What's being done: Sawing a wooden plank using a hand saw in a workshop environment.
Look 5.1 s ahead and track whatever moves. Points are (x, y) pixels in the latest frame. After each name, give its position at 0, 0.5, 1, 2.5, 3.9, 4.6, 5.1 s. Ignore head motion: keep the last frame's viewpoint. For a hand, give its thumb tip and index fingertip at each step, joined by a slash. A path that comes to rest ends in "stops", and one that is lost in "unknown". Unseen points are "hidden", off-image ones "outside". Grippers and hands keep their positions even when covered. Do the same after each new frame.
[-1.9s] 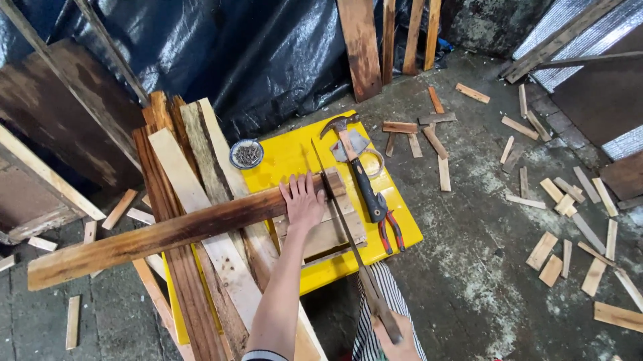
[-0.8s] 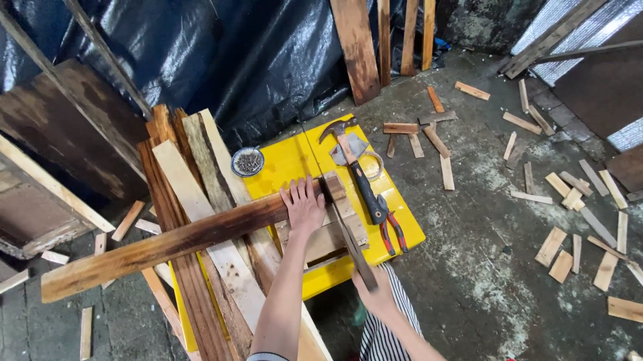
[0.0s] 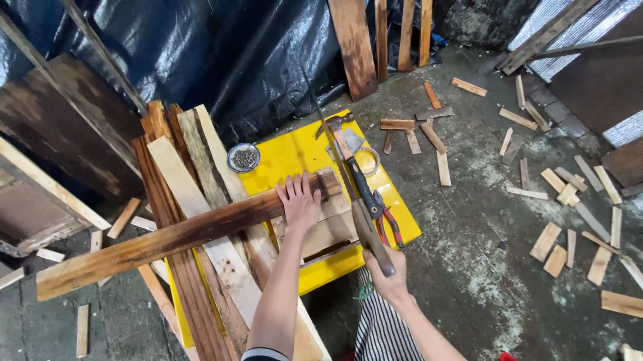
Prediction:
hand saw with wooden handle: (353, 197) (352, 231) (344, 240) (340, 239) (346, 232) (350, 241) (348, 238)
left hand: (318, 189)/(306, 172) (318, 188)/(305, 171) (315, 190)/(305, 171) (312, 199)/(306, 172) (303, 198)/(306, 180) stops
right hand: (367, 252)/(377, 268) (365, 286)/(378, 303) (356, 292)/(372, 310) (352, 294)/(365, 309) (358, 283)/(374, 298) (364, 292)/(375, 306) (365, 291)/(370, 304)

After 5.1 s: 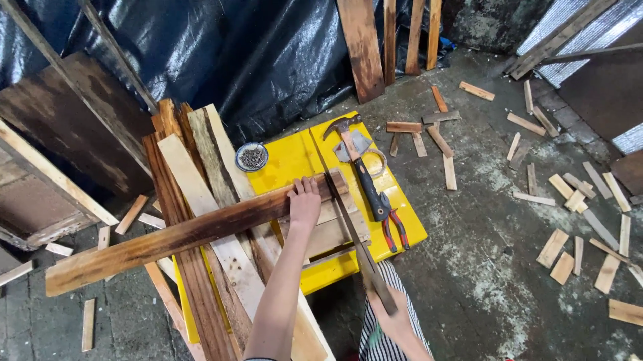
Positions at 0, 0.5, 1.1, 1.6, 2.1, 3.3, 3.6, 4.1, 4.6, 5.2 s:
hand saw with wooden handle: (354, 238) (340, 207) (334, 204) (345, 219) (359, 253) (356, 243) (347, 222) (364, 262) (352, 235) (347, 224)
right hand: (370, 291)/(374, 304) (352, 256)/(359, 269) (344, 244)/(351, 255) (357, 269)/(362, 283) (373, 311)/(385, 327) (368, 296)/(380, 313) (360, 271)/(367, 285) (378, 319)/(393, 335) (362, 286)/(374, 302) (357, 272)/(365, 289)

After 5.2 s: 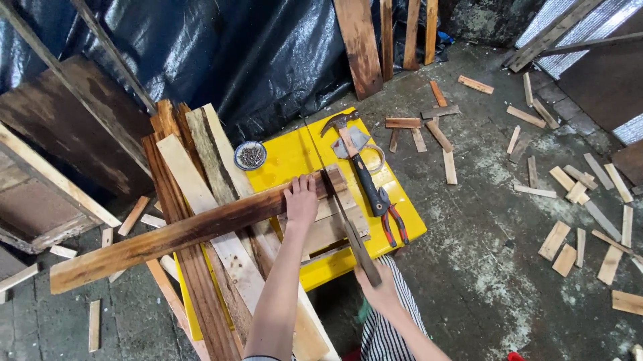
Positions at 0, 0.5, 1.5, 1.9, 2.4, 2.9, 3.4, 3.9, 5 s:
hand saw with wooden handle: (345, 219) (337, 206) (364, 258) (336, 206) (341, 213) (361, 253) (356, 243) (340, 205) (345, 218)
right hand: (355, 266)/(364, 283) (345, 244)/(356, 263) (378, 313)/(394, 324) (345, 245)/(355, 263) (354, 259)/(361, 270) (375, 309)/(390, 324) (368, 293)/(380, 308) (352, 255)/(359, 267) (357, 266)/(362, 278)

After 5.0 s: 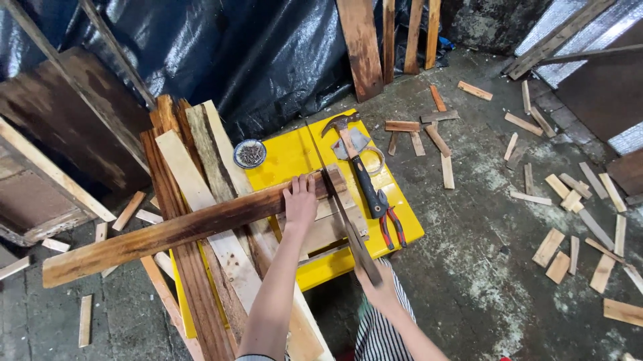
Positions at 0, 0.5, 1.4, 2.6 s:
hand saw with wooden handle: (345, 219) (361, 253) (338, 207) (354, 238)
right hand: (356, 267)/(361, 280) (373, 308)/(390, 322) (349, 248)/(357, 265) (368, 292)/(378, 308)

